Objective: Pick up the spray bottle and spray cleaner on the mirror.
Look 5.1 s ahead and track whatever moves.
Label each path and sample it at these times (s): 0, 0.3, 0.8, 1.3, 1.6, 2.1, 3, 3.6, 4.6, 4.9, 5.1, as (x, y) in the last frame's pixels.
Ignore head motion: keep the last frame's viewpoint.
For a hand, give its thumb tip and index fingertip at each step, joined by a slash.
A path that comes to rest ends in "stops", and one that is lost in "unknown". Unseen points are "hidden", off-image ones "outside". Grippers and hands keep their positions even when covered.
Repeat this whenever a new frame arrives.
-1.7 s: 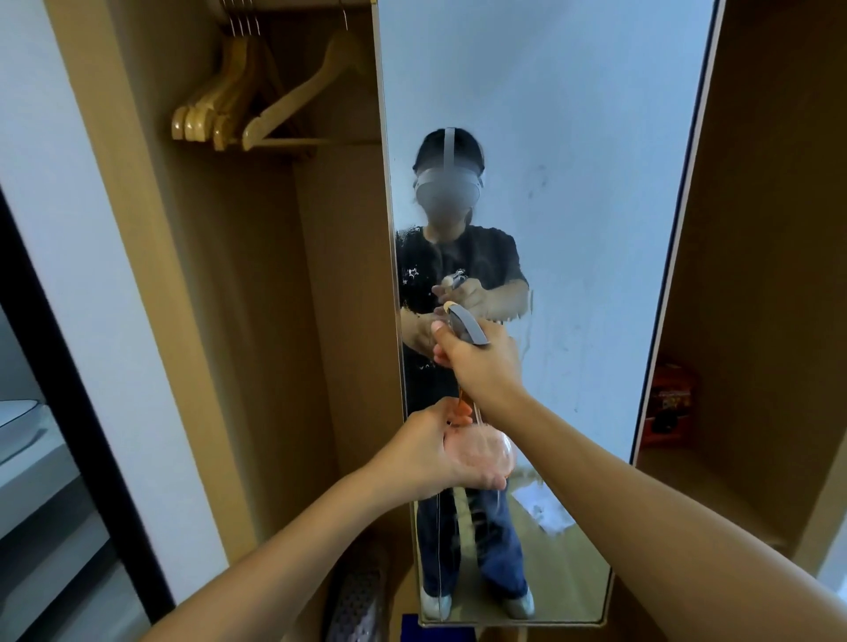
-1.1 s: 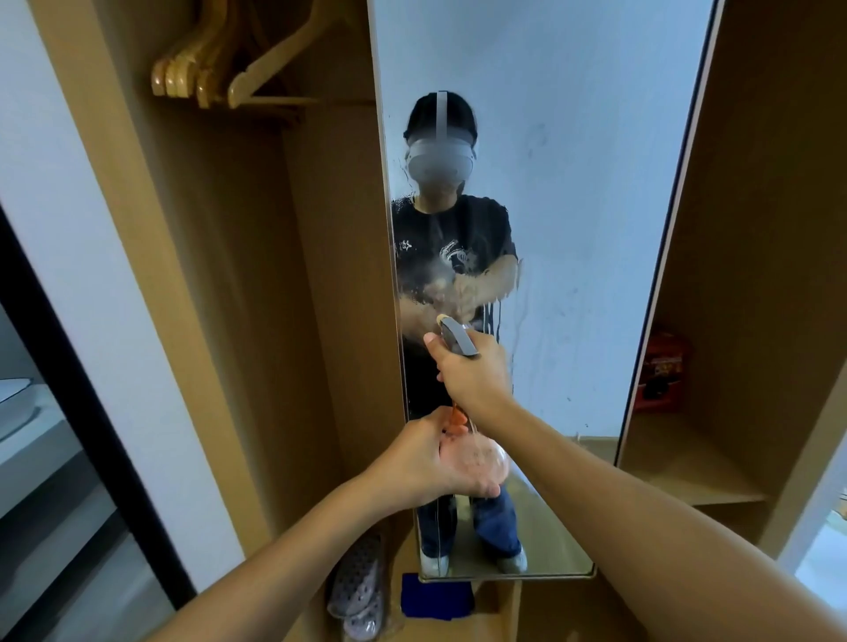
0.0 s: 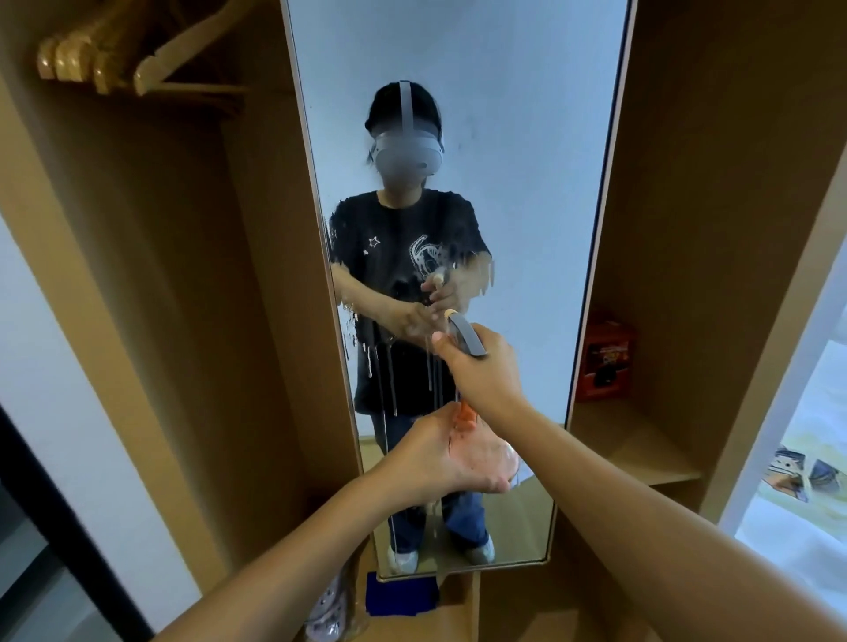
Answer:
orange spray bottle with gray head: (471, 422) (492, 420) (539, 419) (577, 426) (603, 418) (611, 428) (582, 503) (537, 510) (455, 509) (426, 511) (410, 517)
left hand: (506, 480)/(484, 417) (525, 475)/(510, 417) (571, 478)/(559, 423) (619, 483)/(589, 417) (651, 482)/(614, 415) (664, 493)/(627, 425) (639, 576)/(601, 498) (586, 575)/(555, 502) (492, 574)/(469, 507) (460, 577)/(442, 511) (446, 582)/(429, 512)
right hand: (439, 331)/(454, 354) (465, 325)/(473, 353) (517, 329)/(525, 354) (544, 327)/(557, 359) (580, 323)/(587, 350) (583, 331)/(587, 358) (554, 412)/(556, 436) (506, 415)/(510, 443) (424, 420)/(431, 443) (402, 420)/(407, 448) (392, 423)/(397, 454)

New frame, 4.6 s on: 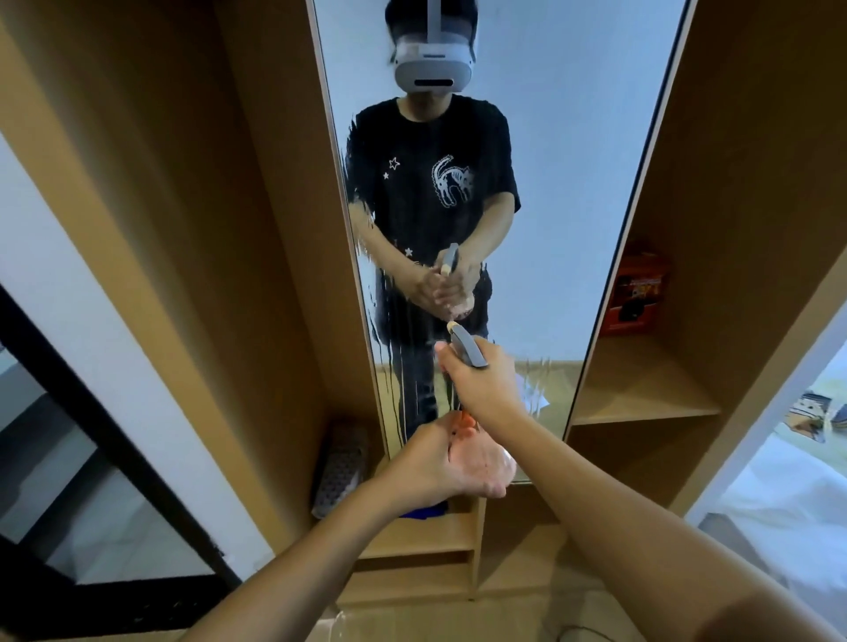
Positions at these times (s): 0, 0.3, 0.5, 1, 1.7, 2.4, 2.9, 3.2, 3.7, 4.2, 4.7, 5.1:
orange spray bottle with gray head: (470, 426) (441, 426) (425, 431) (402, 454) (411, 496) (478, 479) (538, 476) (566, 473) (592, 474) (596, 493) (576, 525) (535, 522)
left hand: (504, 487)/(484, 425) (471, 487)/(457, 428) (458, 491)/(444, 428) (424, 510)/(412, 462) (436, 560)/(428, 497) (506, 539)/(490, 478) (579, 538)/(550, 477) (605, 533)/(577, 477) (632, 532)/(602, 481) (635, 548)/(599, 486) (619, 565)/(586, 514) (572, 563)/(543, 515)
right hand: (441, 339)/(448, 363) (418, 338)/(424, 367) (408, 342)/(413, 371) (378, 367)/(387, 392) (408, 410)/(409, 430) (461, 398)/(464, 413) (516, 396)/(520, 415) (544, 399)/(552, 414) (572, 398)/(576, 412) (573, 425)/(582, 437) (547, 449)/(550, 457) (506, 452)/(511, 461)

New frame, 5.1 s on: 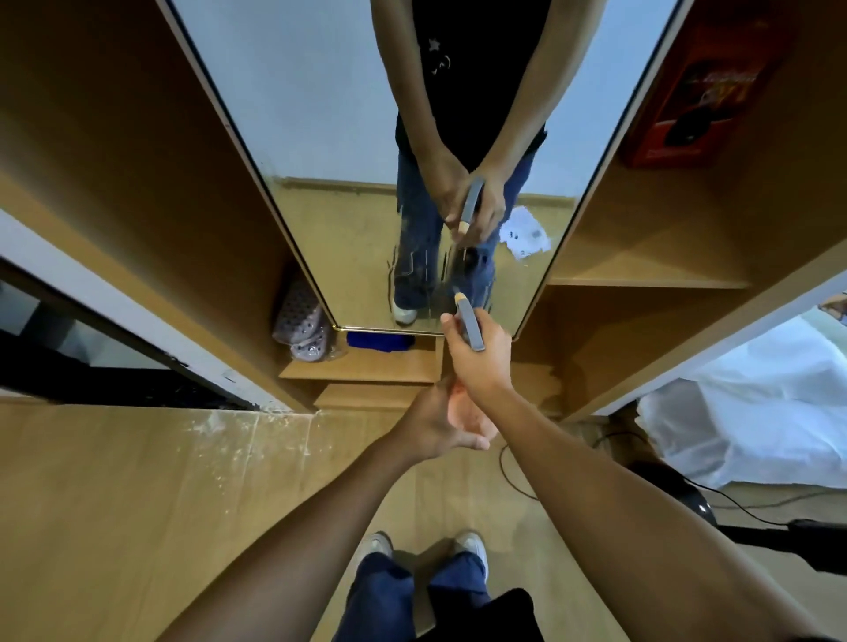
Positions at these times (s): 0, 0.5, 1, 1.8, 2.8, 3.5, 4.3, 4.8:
orange spray bottle with gray head: (464, 396) (402, 387) (355, 384) (329, 402) (353, 417) (395, 420) (440, 427) (467, 428)
left hand: (494, 441)/(479, 386) (433, 432)/(421, 378) (384, 432)/(377, 379) (357, 449)/(355, 399) (373, 460)/(376, 417) (411, 466)/(416, 421) (452, 476)/(459, 430) (479, 480)/(482, 431)
right hand: (447, 315)/(452, 326) (388, 307)/(393, 317) (351, 298)/(354, 319) (326, 318)/(330, 336) (360, 348)/(362, 359) (411, 352)/(410, 369) (458, 361)/(456, 376) (486, 364)/(486, 378)

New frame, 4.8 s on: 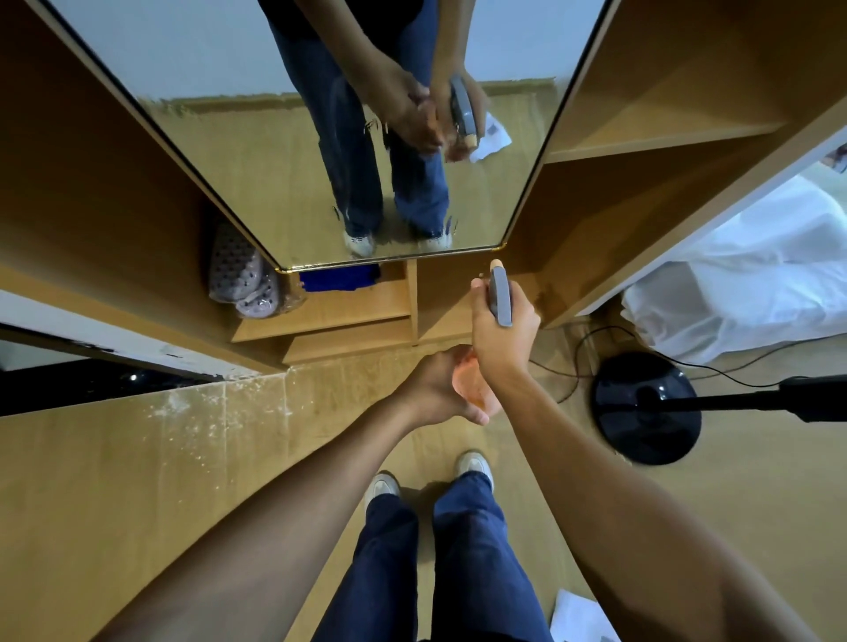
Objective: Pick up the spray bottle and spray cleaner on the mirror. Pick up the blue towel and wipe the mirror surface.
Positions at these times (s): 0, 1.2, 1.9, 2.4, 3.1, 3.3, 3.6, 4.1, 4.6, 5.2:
orange spray bottle with gray head: (470, 364) (669, 238) outside outside (667, 43) (668, 47) (673, 40) stops
left hand: (492, 419)/(484, 362) (613, 402)/(613, 274) outside/(791, 22) (760, 79)/(710, 17) (687, 110)/(639, 52) (700, 114)/(635, 44) (697, 123)/(636, 60) (563, 310)/(509, 254) (270, 491)/(232, 447) (254, 353)/(230, 329)
right hand: (480, 281)/(482, 298) (697, 72)/(661, 57) outside outside (695, 24)/outside (691, 42)/(687, 1) (732, 70)/(735, 9) (589, 257)/(582, 214) (374, 428)/(367, 389) (358, 316)/(353, 302)

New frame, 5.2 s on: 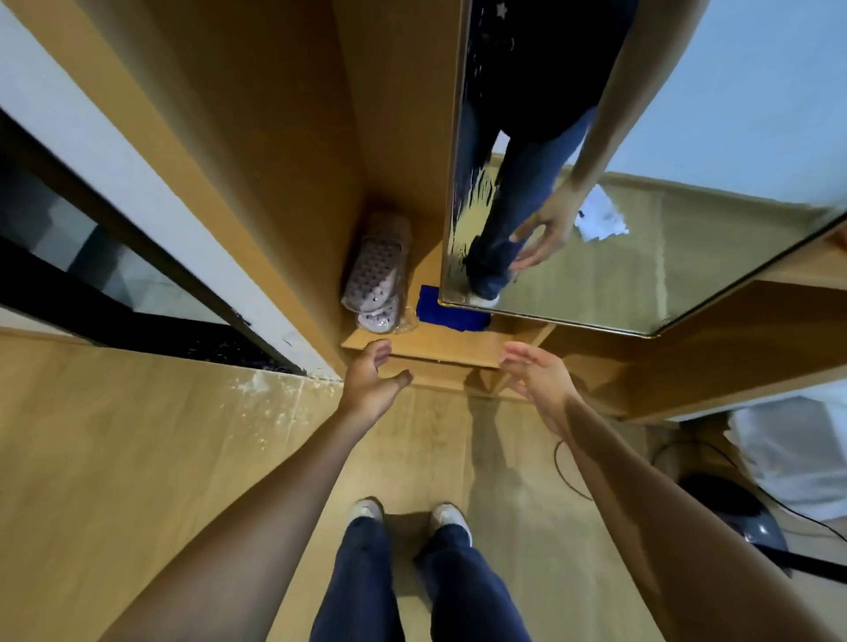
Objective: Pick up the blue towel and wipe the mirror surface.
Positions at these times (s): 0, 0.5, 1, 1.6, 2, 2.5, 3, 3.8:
blue towel: (453, 312) (453, 312) (454, 312) (453, 309) (452, 312) (449, 333) (460, 379) (574, 370)
left hand: (412, 370)/(391, 342) (430, 337)/(420, 318) (438, 305)/(426, 284) (437, 303)/(418, 283) (435, 306)/(426, 294) (428, 322)/(419, 308) (430, 358)/(414, 333) (502, 326)/(485, 292)
right hand: (511, 365)/(505, 349) (477, 348)/(485, 334) (471, 316)/(487, 300) (465, 312)/(485, 303) (468, 313)/(480, 303) (471, 334)/(483, 326) (493, 379)/(511, 366) (669, 371)/(660, 331)

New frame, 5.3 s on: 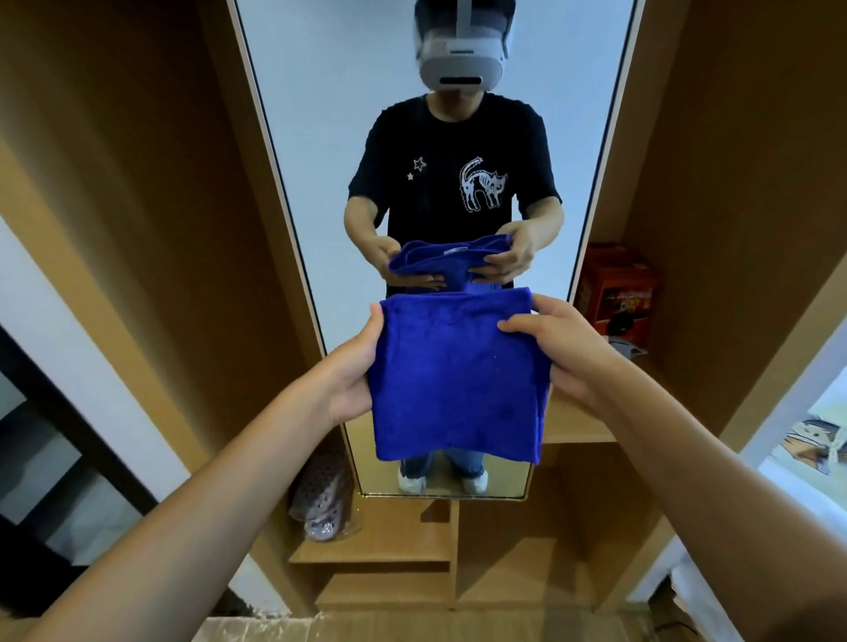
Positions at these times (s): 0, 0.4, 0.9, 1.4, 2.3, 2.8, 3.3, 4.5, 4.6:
blue towel: (458, 376) (455, 369) (452, 264) (474, 16) outside outside outside outside outside
left hand: (381, 298)/(425, 322) (431, 310)/(436, 316) (425, 199)/(414, 194) outside outside outside outside outside outside
right hand: (498, 325)/(487, 309) (487, 337)/(478, 328) (493, 219)/(494, 207) outside outside outside outside outside outside

